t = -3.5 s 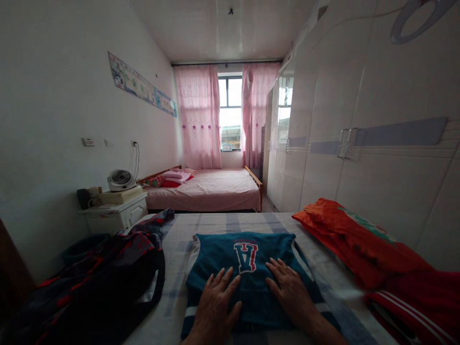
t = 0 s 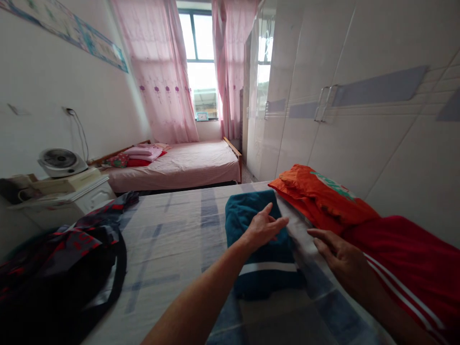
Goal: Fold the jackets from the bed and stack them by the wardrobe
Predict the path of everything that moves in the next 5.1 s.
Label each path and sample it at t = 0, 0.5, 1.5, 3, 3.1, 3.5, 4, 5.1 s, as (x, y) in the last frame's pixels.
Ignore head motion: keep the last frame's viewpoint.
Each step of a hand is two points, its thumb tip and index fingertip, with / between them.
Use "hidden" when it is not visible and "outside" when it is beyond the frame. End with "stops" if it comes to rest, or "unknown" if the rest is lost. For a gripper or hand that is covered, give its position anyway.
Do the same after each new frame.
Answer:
teal jacket with white stripes: (260, 244) (260, 245) (257, 242) (423, 270) stops
left hand: (285, 217)/(271, 201) (267, 269)/(270, 247) (254, 261)/(261, 246) (246, 250)/(249, 239) (246, 250)/(249, 240) (243, 247)/(246, 237) (243, 246)/(245, 235) (244, 247)/(247, 239)
right hand: (315, 238)/(307, 232) (237, 217)/(236, 204) (275, 221)/(272, 224) outside outside (281, 236)/(273, 221) (247, 238)/(241, 234) (247, 238)/(241, 233)

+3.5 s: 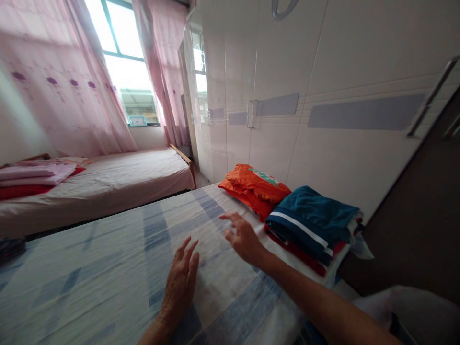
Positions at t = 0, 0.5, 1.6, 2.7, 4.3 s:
black and red patterned jacket: (11, 249) (11, 249) (11, 249) (11, 249) (127, 327)
left hand: (196, 253)/(199, 242) (196, 253)/(198, 241) (198, 253)/(201, 244) (165, 257)/(168, 248) outside
right hand: (228, 229)/(221, 218) (201, 243)/(195, 241) (201, 243)/(195, 241) (200, 241)/(197, 239) (204, 242)/(196, 241)

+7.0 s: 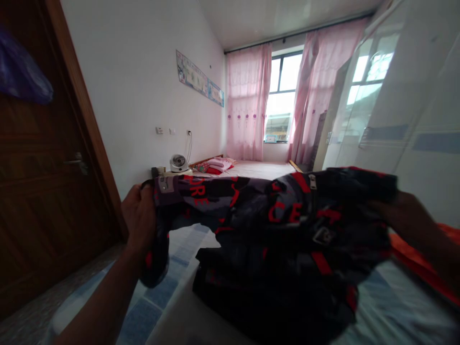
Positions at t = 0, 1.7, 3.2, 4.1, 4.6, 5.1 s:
black and red patterned jacket: (277, 244) (285, 293) (299, 311) (278, 261) (274, 274) (274, 274)
right hand: (351, 194)/(349, 189) outside/(320, 330) outside (323, 205)/(322, 202) outside/(332, 321) outside

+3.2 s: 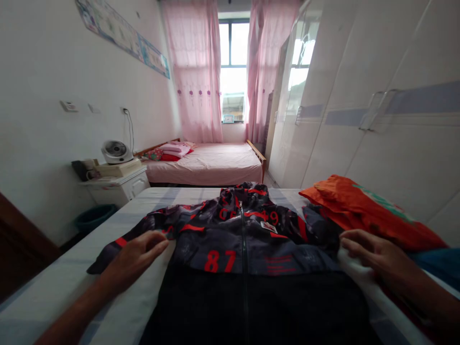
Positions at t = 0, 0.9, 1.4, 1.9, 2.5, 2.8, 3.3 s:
black and red patterned jacket: (244, 264) (233, 229) (229, 241) (229, 241) (232, 235) (230, 207) (226, 250)
left hand: (171, 243)/(168, 246) (179, 176)/(177, 172) (161, 324)/(180, 282) (161, 272)/(172, 261) (154, 264)/(167, 237) (130, 238)/(131, 220) (154, 268)/(159, 262)
right hand: (339, 239)/(339, 239) (266, 174)/(266, 172) (279, 286)/(266, 261) (290, 340)/(268, 300) (320, 237)/(310, 221) (338, 222)/(332, 203) (328, 294)/(298, 273)

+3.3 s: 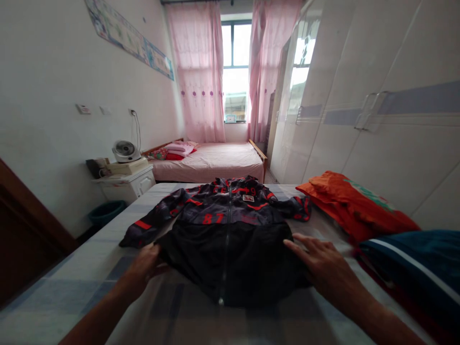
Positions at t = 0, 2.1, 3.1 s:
black and red patterned jacket: (229, 235) (234, 236) (240, 240)
left hand: (172, 241)/(175, 240) (140, 192)/(136, 173) (182, 221)/(188, 210)
right hand: (310, 262)/(288, 247) (245, 236)/(239, 227) (243, 218)/(243, 227)

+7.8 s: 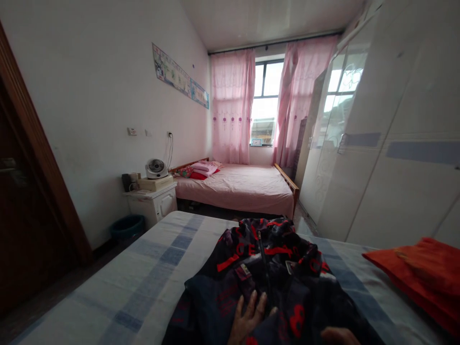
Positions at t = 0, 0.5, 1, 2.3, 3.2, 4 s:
black and red patterned jacket: hidden hidden (279, 315) (289, 305) (281, 306) (283, 323)
left hand: (261, 321)/(277, 305) (256, 321)/(275, 307) (260, 312)/(268, 305) (290, 305)/(282, 314) (300, 265)/(298, 267) (278, 280)/(277, 273)

